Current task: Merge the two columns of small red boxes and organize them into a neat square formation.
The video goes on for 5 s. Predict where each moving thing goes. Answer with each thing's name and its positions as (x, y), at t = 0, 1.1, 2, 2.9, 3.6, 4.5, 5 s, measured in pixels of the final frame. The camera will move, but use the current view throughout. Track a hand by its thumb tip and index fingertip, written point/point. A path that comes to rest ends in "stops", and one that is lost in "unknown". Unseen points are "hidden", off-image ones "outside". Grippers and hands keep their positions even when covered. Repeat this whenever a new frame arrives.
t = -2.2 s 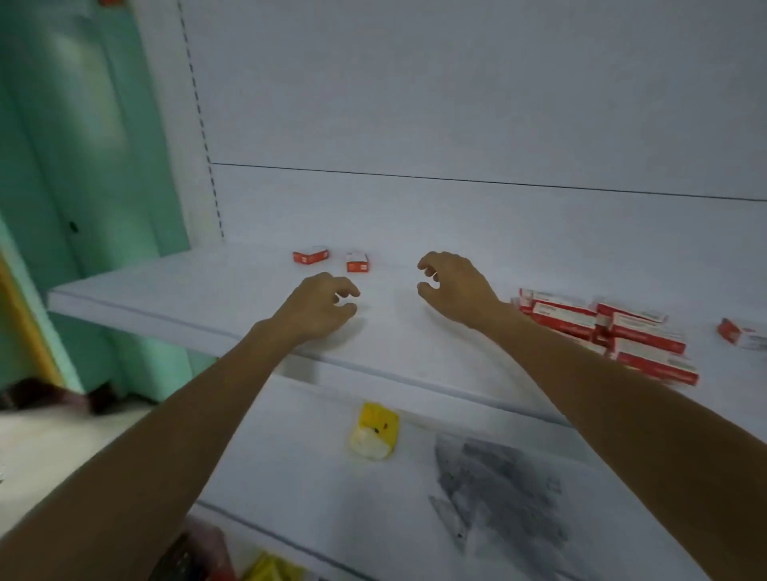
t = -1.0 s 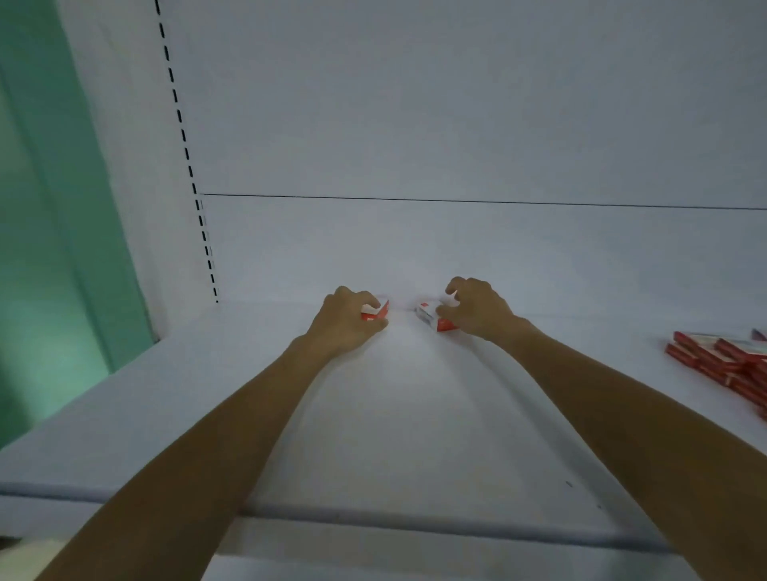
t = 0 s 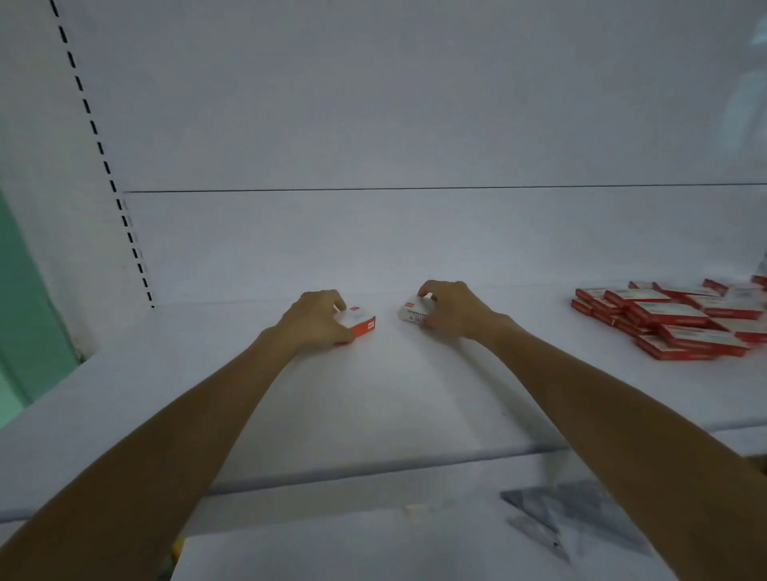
small red and white box: (357, 321) outside outside hidden outside stops
small red and white box: (415, 311) outside outside outside stops
red and white staple box: hidden hidden hidden hidden (633, 291) (600, 287) (588, 256)
left hand: (352, 333)/(343, 308) outside outside outside (618, 277)/(606, 268) (588, 286)/(577, 285) (572, 251)/(557, 246)
right hand: (421, 316)/(419, 294) outside outside outside (674, 269)/(659, 265) (610, 288)/(597, 290) (596, 273)/(583, 250)

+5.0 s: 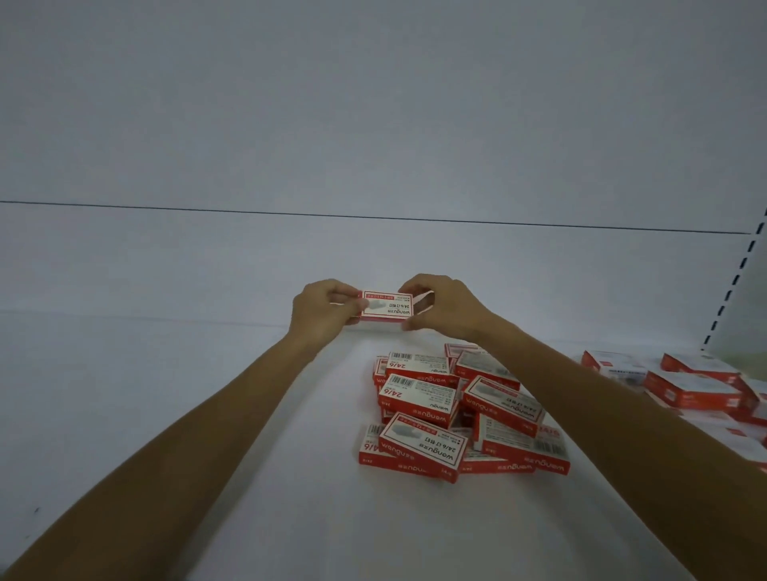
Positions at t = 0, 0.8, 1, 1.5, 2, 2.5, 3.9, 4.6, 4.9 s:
red and white staple box: (386, 305) (368, 318) (365, 346) (366, 339) (371, 333) (360, 331) stops
red and white staple box: hidden hidden hidden hidden (468, 350) (460, 353) (431, 324) (405, 335) (401, 334)
left hand: (365, 298)/(358, 289) (351, 327)/(343, 303) (351, 345)/(338, 328) (343, 337)/(348, 331) (362, 327)/(362, 336) (404, 369)/(402, 344) (388, 349)/(398, 347) (379, 366)/(380, 337) (380, 365)/(386, 349)
right hand: (399, 328)/(397, 297) (379, 336)/(383, 310) (379, 348)/(385, 328) (383, 335)/(389, 336) (408, 314)/(407, 320) (464, 361)/(456, 349) (437, 332)/(433, 307) (416, 338)/(421, 332) (415, 341)/(420, 332)

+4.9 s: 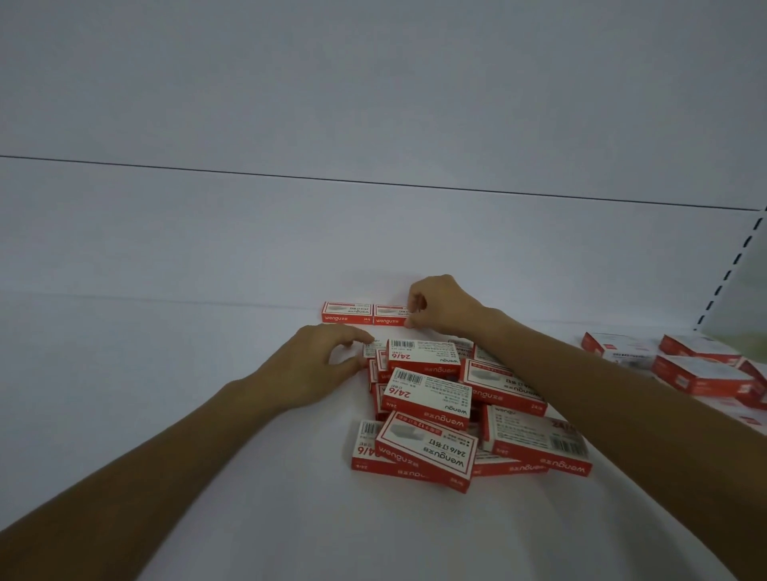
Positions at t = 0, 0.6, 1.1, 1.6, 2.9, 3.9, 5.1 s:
red and white staple box: (423, 355) (423, 355) (405, 331) (369, 306) (336, 330) stops
red and white staple box: (428, 397) (428, 397) (428, 397) (428, 397) (428, 397) (428, 397) (391, 291)
left hand: (370, 351)/(376, 332) (389, 352)/(393, 337) (401, 343)/(403, 310) (364, 324)/(348, 290) (326, 366)/(328, 353) (421, 371)/(425, 363) (359, 278)/(375, 287)
right hand: (406, 322)/(411, 312) (407, 315)/(411, 325) (416, 329)/(410, 325) (379, 325)/(372, 287) (352, 329)/(352, 315) (414, 317)/(423, 323) (392, 305)/(389, 264)

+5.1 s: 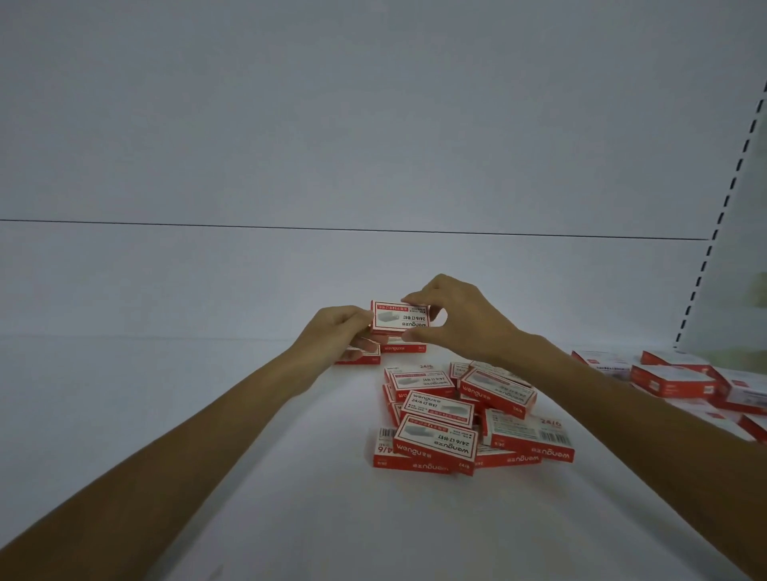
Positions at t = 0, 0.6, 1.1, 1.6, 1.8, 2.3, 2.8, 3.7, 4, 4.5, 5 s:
red and white staple box: (399, 316) (410, 344) (403, 354) stops
red and white staple box: (422, 382) (422, 382) (422, 382) (422, 382) (422, 382) (438, 383) (469, 384) (355, 336) (346, 327) (353, 346) (355, 376)
left hand: (373, 307)/(385, 314) (406, 378)/(399, 362) (405, 365)/(390, 355) (385, 377)/(356, 353) (387, 361)/(378, 348) (469, 397)/(441, 377) (512, 392)/(464, 381) (348, 351)/(356, 338) (351, 340)/(349, 331) (352, 367)/(350, 347) (345, 371)/(328, 370)
right hand: (400, 328)/(397, 295) (408, 350)/(415, 331) (403, 357)/(412, 339) (402, 355)/(421, 346) (409, 328)/(425, 333) (456, 353)/(469, 371) (472, 348)/(478, 358) (384, 319)/(362, 306) (353, 350)/(352, 312) (356, 372)/(350, 342) (357, 387)/(358, 356)

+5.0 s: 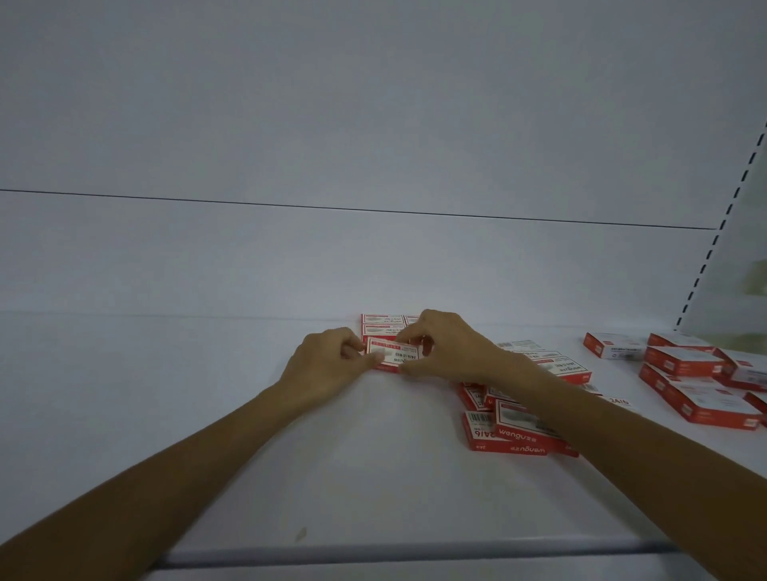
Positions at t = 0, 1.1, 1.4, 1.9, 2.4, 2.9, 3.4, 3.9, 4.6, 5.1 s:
red and white staple box: (487, 369) (487, 369) (487, 369) (486, 367) (509, 365) (496, 321) (461, 318) (438, 344) stops
left hand: (384, 350)/(364, 349) (372, 368)/(365, 363) (419, 367)/(411, 365) (484, 371)/(468, 355) (507, 370)/(487, 350) (508, 363)/(490, 365) (475, 375)/(469, 358) (423, 386)/(430, 379) (420, 384)/(430, 382) (444, 379)/(451, 377)
right hand: (395, 365)/(390, 335) (390, 351)/(404, 343) (439, 325)/(442, 327) (484, 360)/(481, 361) (517, 374)/(504, 365) (499, 334)/(487, 321) (461, 330)/(454, 311) (442, 354)/(440, 338) (435, 353)/(438, 337) (435, 348)/(439, 334)

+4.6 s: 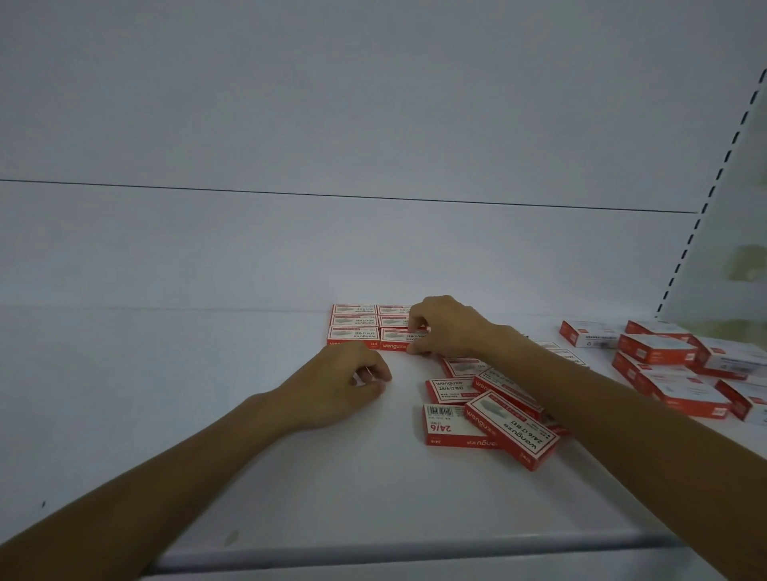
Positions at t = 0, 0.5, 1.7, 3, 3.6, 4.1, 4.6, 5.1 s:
red and white staple box: hidden hidden (483, 316) (353, 359) stops
red and white staple box: (534, 361) (534, 361) (534, 361) (534, 361) (534, 361) (543, 360) (534, 349) (467, 308)
left hand: (381, 376)/(393, 374) (407, 371)/(415, 369) (459, 339)/(454, 324) (328, 367)/(329, 372) (347, 367)/(346, 362) (511, 357)/(501, 348) (530, 361)/(515, 345) (454, 350)/(447, 337)
right hand: (403, 344)/(408, 327) (403, 339)/(409, 324) (484, 324)/(471, 296) (362, 366)/(360, 345) (360, 347)/(375, 333) (522, 347)/(520, 346) (536, 364)/(521, 336) (466, 325)/(457, 280)

